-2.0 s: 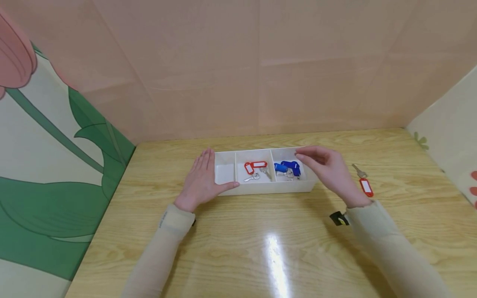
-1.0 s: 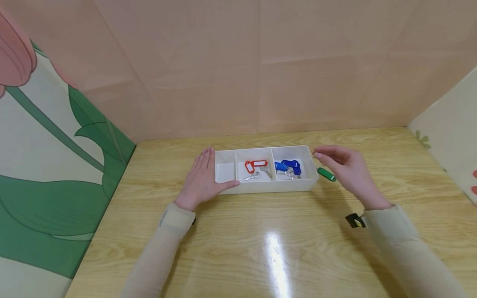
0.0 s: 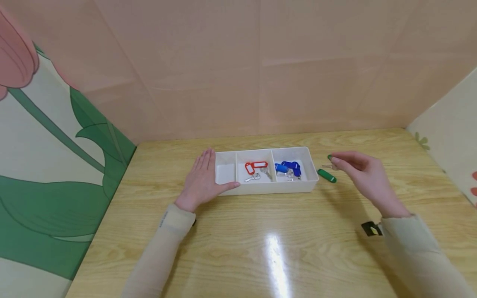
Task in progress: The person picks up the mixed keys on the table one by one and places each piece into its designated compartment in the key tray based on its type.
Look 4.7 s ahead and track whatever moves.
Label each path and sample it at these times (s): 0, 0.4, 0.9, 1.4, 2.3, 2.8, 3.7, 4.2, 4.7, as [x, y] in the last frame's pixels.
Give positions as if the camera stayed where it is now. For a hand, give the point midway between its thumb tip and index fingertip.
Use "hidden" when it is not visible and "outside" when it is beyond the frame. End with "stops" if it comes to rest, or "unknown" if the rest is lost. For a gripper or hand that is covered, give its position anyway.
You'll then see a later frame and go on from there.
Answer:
right hand: [342, 158] [352, 161] [362, 162] [371, 164] [379, 166] [378, 169] [373, 182] [375, 188] [376, 186]

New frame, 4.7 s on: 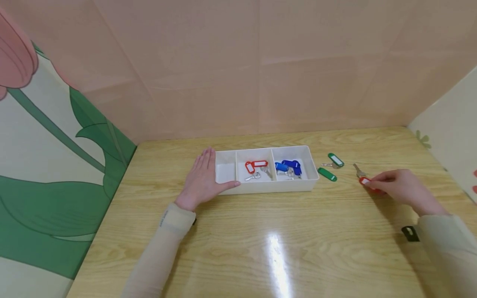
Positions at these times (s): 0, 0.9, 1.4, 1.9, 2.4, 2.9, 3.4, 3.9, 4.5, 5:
key with red tag: [365, 181] [375, 176] [378, 170] [377, 167] [375, 167] [372, 166] [367, 165] [363, 165] [355, 167] [348, 169]
right hand: [377, 185] [389, 172] [392, 166] [391, 163] [389, 162] [386, 161] [383, 161] [379, 161] [372, 163] [364, 164]

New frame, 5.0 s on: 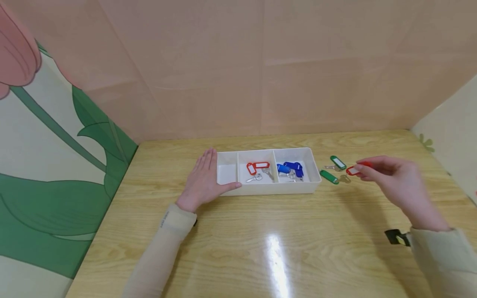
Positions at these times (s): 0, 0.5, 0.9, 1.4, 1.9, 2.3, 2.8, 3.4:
key with red tag: [351, 171] [344, 174] [341, 175] [336, 177] [326, 179] [318, 179] [307, 178] [299, 181]
right hand: [368, 166] [359, 170] [357, 171] [352, 173] [342, 175] [334, 174] [322, 173] [314, 175]

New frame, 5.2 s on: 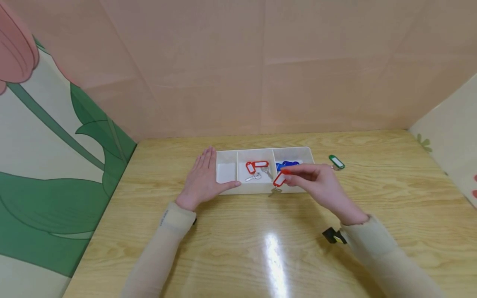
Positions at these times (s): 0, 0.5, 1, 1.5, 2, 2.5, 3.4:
key with red tag: [279, 181] [277, 178] [278, 169] [276, 162] [271, 155] [269, 149] [259, 149]
right hand: [294, 176] [292, 172] [292, 163] [291, 156] [286, 148] [284, 140] [273, 140]

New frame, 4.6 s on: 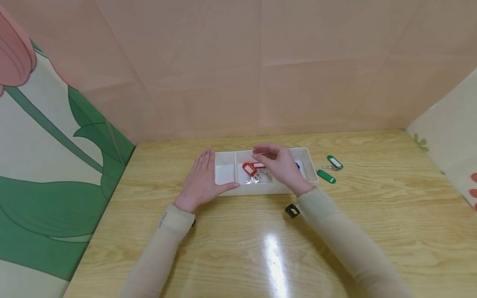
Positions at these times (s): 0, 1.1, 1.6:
right hand: [261, 153] [268, 151] [276, 152]

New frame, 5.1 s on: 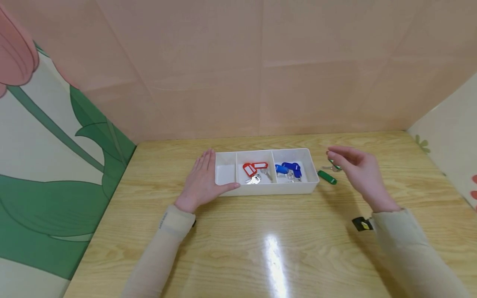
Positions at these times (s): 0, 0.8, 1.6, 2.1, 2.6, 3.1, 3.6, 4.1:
right hand: [339, 152] [342, 156] [336, 156] [332, 160] [331, 166] [334, 175] [339, 179] [343, 176]

